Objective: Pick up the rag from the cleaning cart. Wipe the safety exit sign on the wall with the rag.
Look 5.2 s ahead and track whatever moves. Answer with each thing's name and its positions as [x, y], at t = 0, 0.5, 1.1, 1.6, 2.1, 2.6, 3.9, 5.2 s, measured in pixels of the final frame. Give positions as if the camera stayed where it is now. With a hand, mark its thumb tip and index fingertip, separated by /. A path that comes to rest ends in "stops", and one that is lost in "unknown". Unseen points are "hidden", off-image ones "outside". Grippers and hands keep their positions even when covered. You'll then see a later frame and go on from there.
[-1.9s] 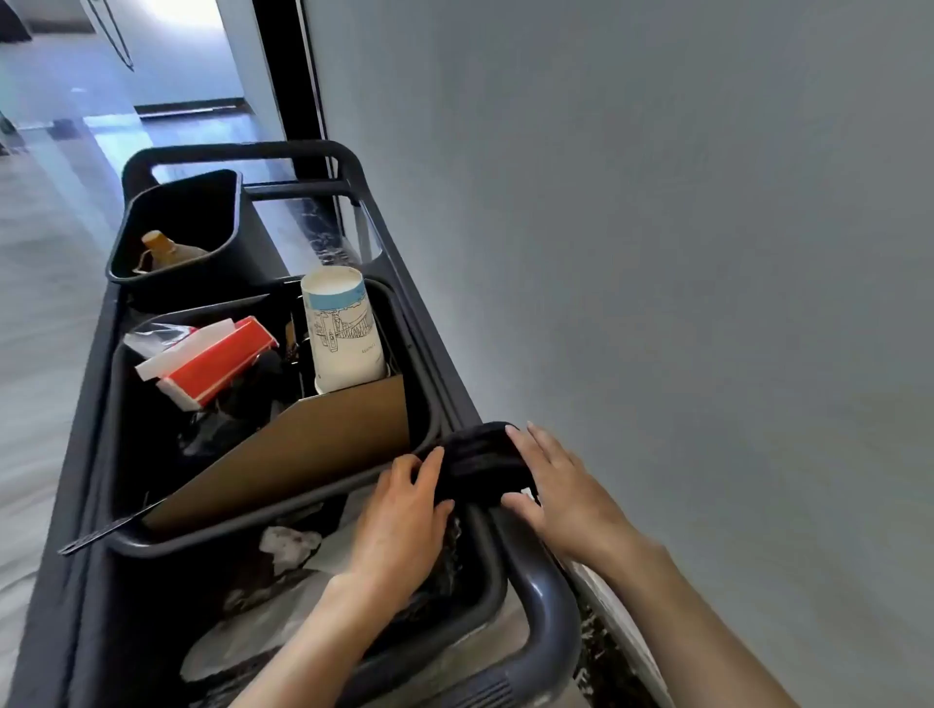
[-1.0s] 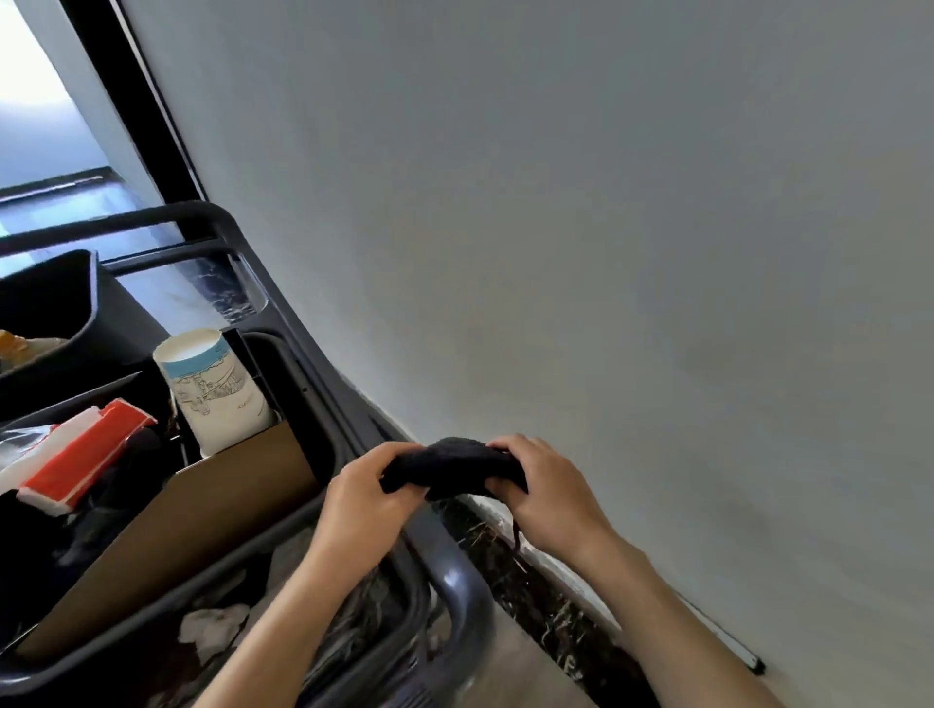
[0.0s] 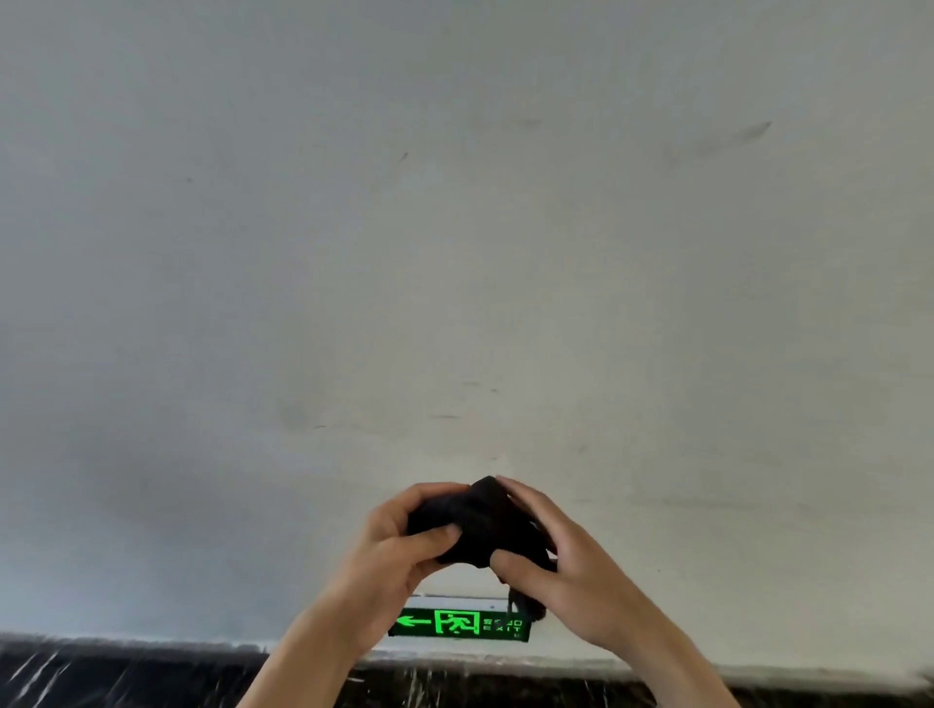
black rag: [483, 526] [458, 558] [461, 601] [459, 619] [398, 599] [403, 604] [481, 608] [541, 629]
left hand: [454, 539]/[468, 498] [441, 560]/[442, 531] [401, 569]/[403, 547] [410, 534]/[415, 515] [412, 530]/[416, 507] stops
right hand: [489, 560]/[487, 479] [464, 575]/[462, 541] [464, 616]/[469, 593] [456, 634]/[455, 610] [414, 622]/[396, 600] [411, 635]/[407, 605] [492, 635]/[487, 605] [534, 628]/[548, 616]

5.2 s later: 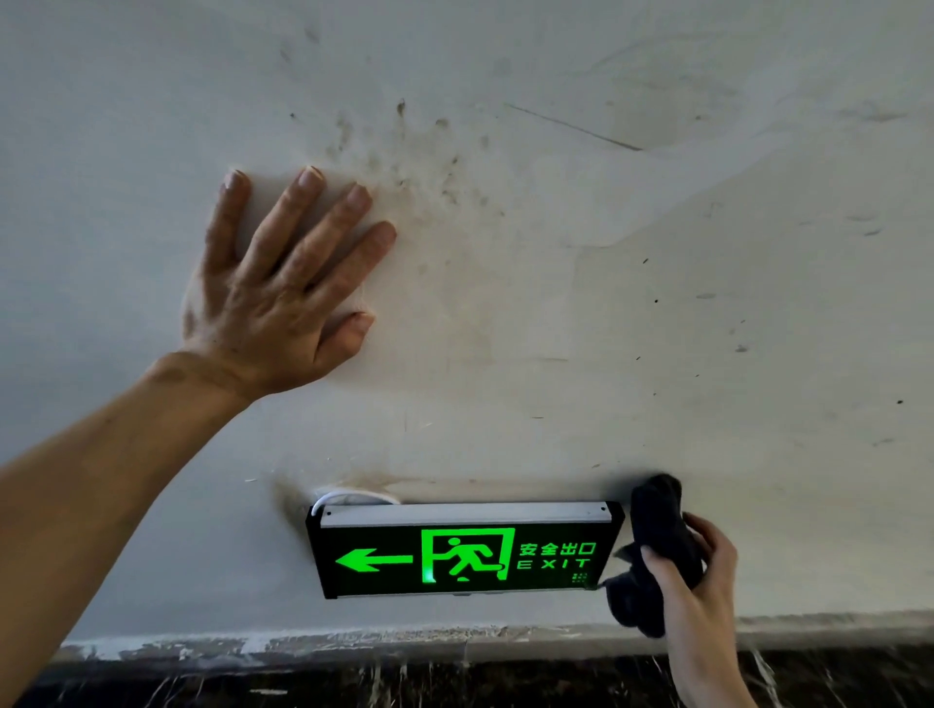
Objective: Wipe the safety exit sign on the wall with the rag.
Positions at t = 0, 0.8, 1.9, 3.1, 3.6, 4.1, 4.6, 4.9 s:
black rag: [654, 547] [623, 538] [571, 638] hidden hidden hidden [443, 628] [382, 596]
right hand: [635, 548]/[670, 518] [619, 552]/[628, 516] [583, 622]/[569, 606] unknown

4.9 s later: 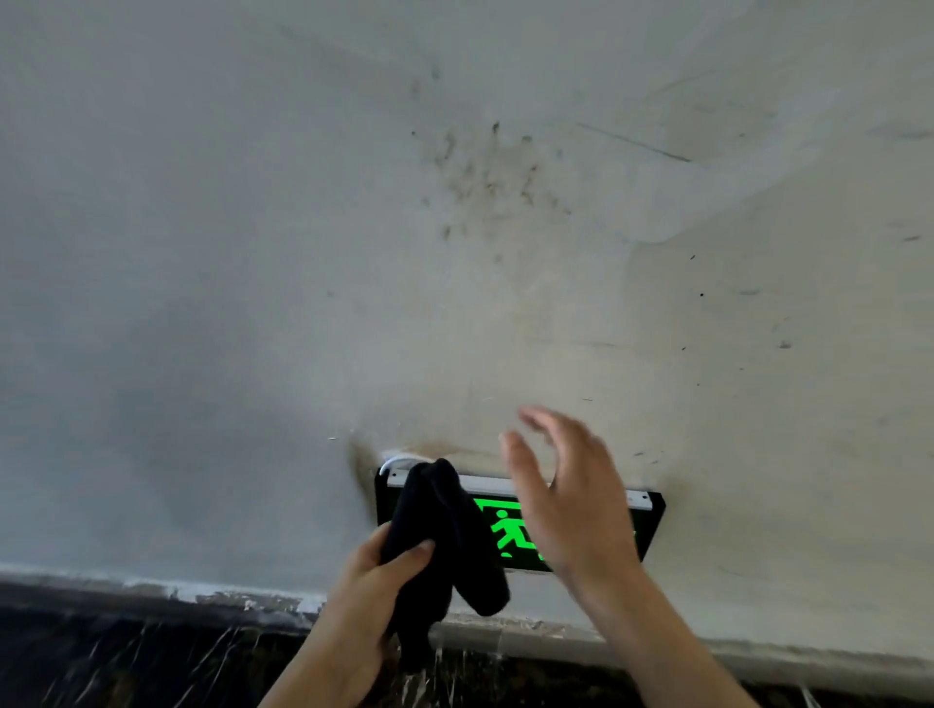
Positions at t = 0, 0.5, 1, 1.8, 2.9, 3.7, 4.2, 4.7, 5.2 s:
black rag: [441, 540] [306, 502] [360, 488] [371, 538] [429, 521] [607, 526] [552, 555] [404, 543] [359, 551]
left hand: [437, 555]/[438, 527] [299, 510]/[294, 489] [370, 492]/[356, 471] [372, 570]/[373, 544] [460, 537]/[427, 521] [613, 573]/[632, 529] [555, 601]/[577, 579] [388, 598]/[422, 578] [337, 620]/[376, 575]
right hand: [499, 432]/[501, 412] [516, 297]/[523, 222] stops

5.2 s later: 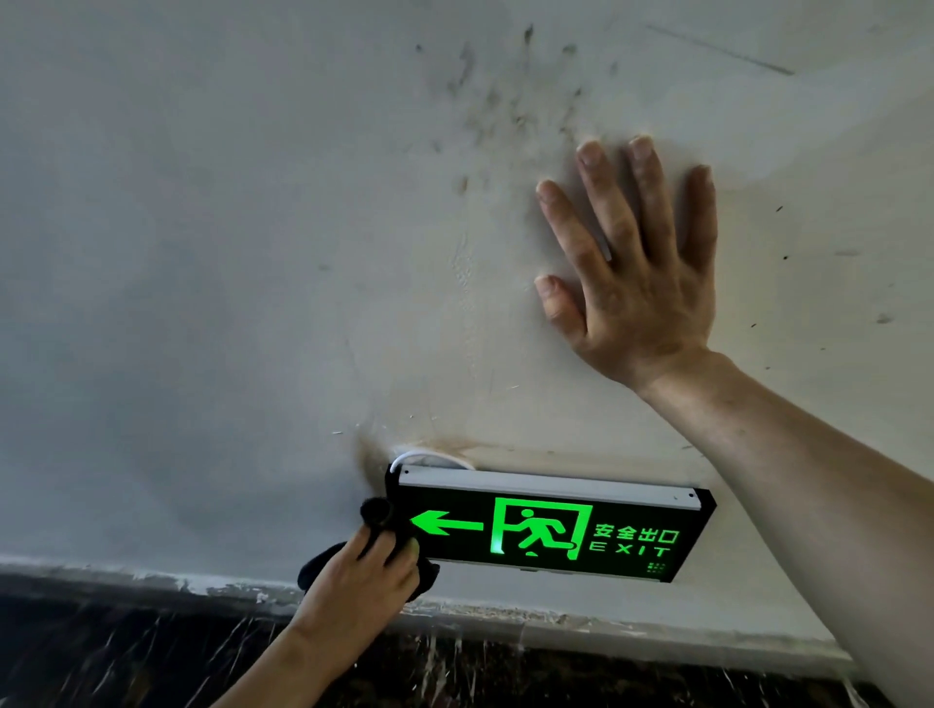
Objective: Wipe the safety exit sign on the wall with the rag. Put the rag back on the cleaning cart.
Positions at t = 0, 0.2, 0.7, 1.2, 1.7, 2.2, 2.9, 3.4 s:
black rag: [371, 552] [383, 591] [443, 591] [596, 472] hidden hidden hidden hidden
left hand: [349, 626]/[390, 577] [346, 661]/[380, 593] [441, 595]/[443, 566] [524, 473]/[550, 445] unknown
right hand: [546, 263]/[559, 175] [546, 264]/[560, 173] [561, 276]/[570, 183] [691, 318]/[624, 318] unknown

